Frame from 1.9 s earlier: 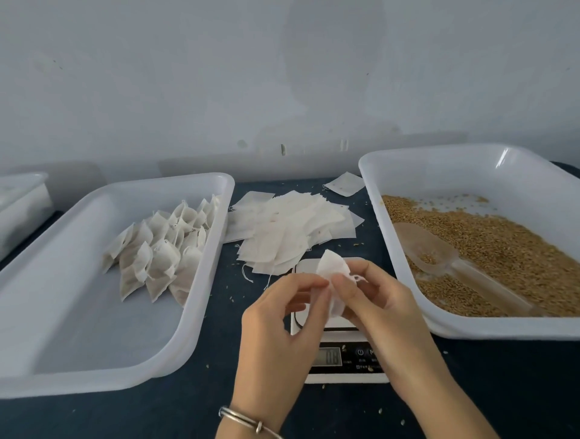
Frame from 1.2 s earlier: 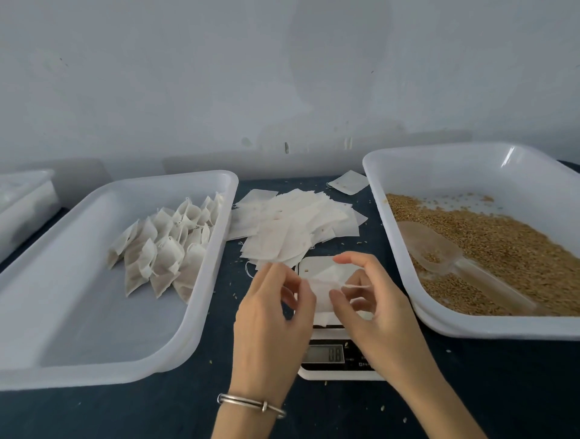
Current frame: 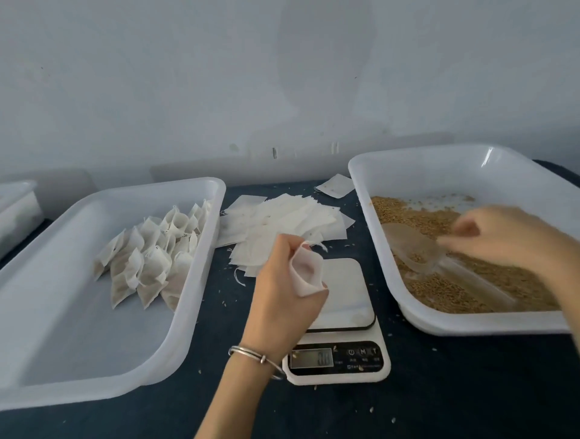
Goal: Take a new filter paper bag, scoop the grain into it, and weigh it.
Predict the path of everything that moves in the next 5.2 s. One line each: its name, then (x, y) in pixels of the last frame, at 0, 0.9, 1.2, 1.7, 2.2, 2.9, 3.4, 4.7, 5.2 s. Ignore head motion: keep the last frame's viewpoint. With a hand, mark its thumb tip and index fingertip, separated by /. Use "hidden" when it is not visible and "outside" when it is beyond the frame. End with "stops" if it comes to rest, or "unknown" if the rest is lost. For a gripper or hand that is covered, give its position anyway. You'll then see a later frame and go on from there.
clear plastic scoop: (435, 259) (447, 248) (411, 231) (414, 204) (419, 230) (423, 199) (407, 230) hidden hidden
white filter paper bag: (307, 272) (315, 270) (318, 275) (323, 278) (318, 279) (307, 281) (301, 290) hidden hidden
left hand: (319, 283)/(314, 256) (336, 277)/(327, 253) (337, 283)/(330, 259) (341, 287)/(334, 261) (336, 287)/(329, 261) (326, 289)/(317, 264) (315, 302)/(310, 272) unknown
right hand: (429, 243)/(441, 240) (440, 249)/(453, 248) (408, 230)/(422, 248) (415, 211)/(420, 220) (418, 231)/(439, 242) (431, 208)/(432, 204) (463, 245)/(412, 217) unknown

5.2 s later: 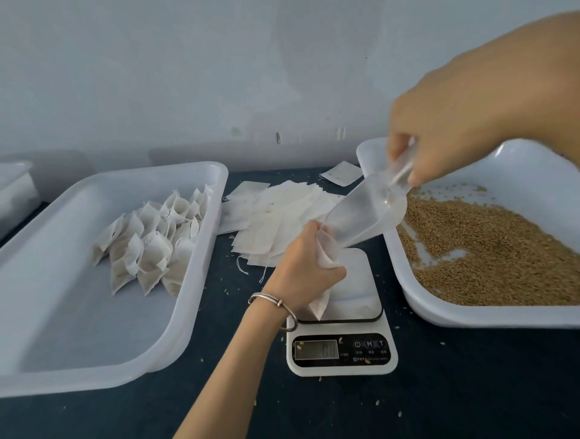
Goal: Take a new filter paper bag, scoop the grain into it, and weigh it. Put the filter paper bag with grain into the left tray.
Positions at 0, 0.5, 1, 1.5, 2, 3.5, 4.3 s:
clear plastic scoop: hidden (454, 186) (447, 193) hidden hidden (421, 243) (421, 243)
white filter paper bag: hidden (355, 274) (339, 287) (339, 287) hidden (73, 271) (102, 255)
white filter paper bag: hidden hidden hidden hidden hidden (254, 239) (235, 233)

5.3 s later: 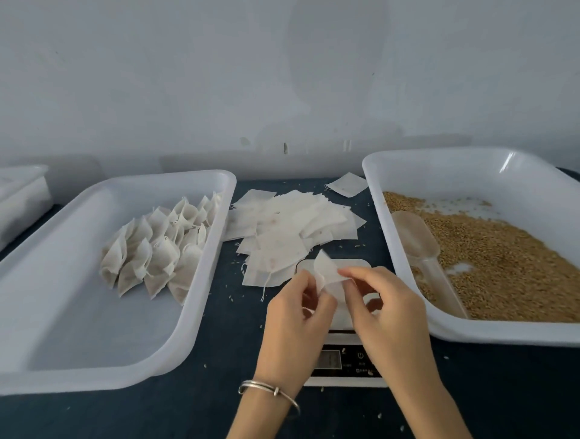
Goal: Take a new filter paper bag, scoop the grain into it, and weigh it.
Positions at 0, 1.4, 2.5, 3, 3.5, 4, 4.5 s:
clear plastic scoop: (426, 256) (426, 256) (427, 250) (481, 220) (553, 288) (468, 258) (475, 245)
white filter paper bag: (329, 279) (343, 304) (317, 293) stops
left hand: (325, 290)/(318, 305) (360, 345)/(359, 251) (328, 301)/(318, 266) (325, 300)/(316, 274) (325, 292)/(317, 274) (325, 297)/(317, 274) (325, 303)/(316, 274)
right hand: (343, 282)/(336, 267) (336, 299)/(328, 313) (415, 259)/(443, 267) (496, 230)/(498, 232) outside/(564, 287) (491, 282)/(470, 265) (498, 272)/(481, 255)

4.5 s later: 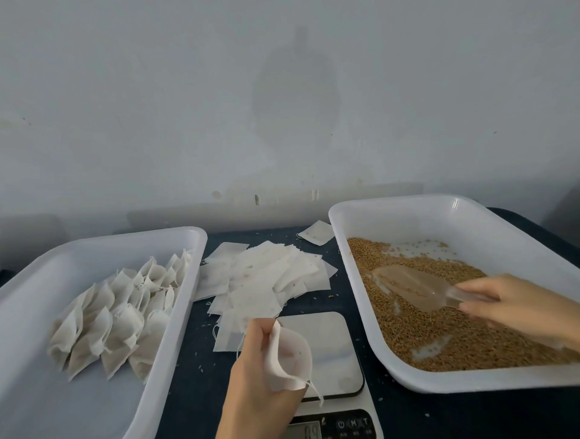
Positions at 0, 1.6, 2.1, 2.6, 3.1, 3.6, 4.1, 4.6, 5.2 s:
clear plastic scoop: (435, 292) (392, 308) (383, 302) (401, 290) (413, 283) (421, 278) (407, 286) (423, 292) (483, 323)
white filter paper bag: (289, 359) (299, 346) (312, 360) (320, 354) (327, 348) (334, 342) (324, 356) (324, 356) (347, 373)
left hand: (299, 368)/(287, 338) (317, 356)/(314, 323) (332, 364)/(327, 330) unknown
right hand: (460, 317)/(443, 301) (459, 315)/(389, 278) (418, 306)/(377, 277) unknown

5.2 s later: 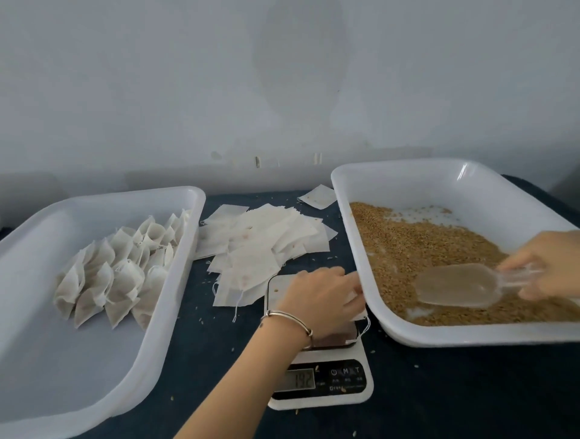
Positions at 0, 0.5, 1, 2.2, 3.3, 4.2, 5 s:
clear plastic scoop: (480, 284) (445, 279) (411, 258) (396, 258) hidden hidden hidden
white filter paper bag: (343, 326) (311, 296) (306, 298) (304, 299) hidden (304, 314) (304, 314)
left hand: (366, 285)/(355, 286) (309, 278)/(309, 265) (298, 270)/(308, 263) (300, 269)/(308, 263) unknown
right hand: (522, 303)/(486, 290) (468, 299)/(451, 273) (456, 287)/(411, 243) (424, 264)/(401, 230) unknown

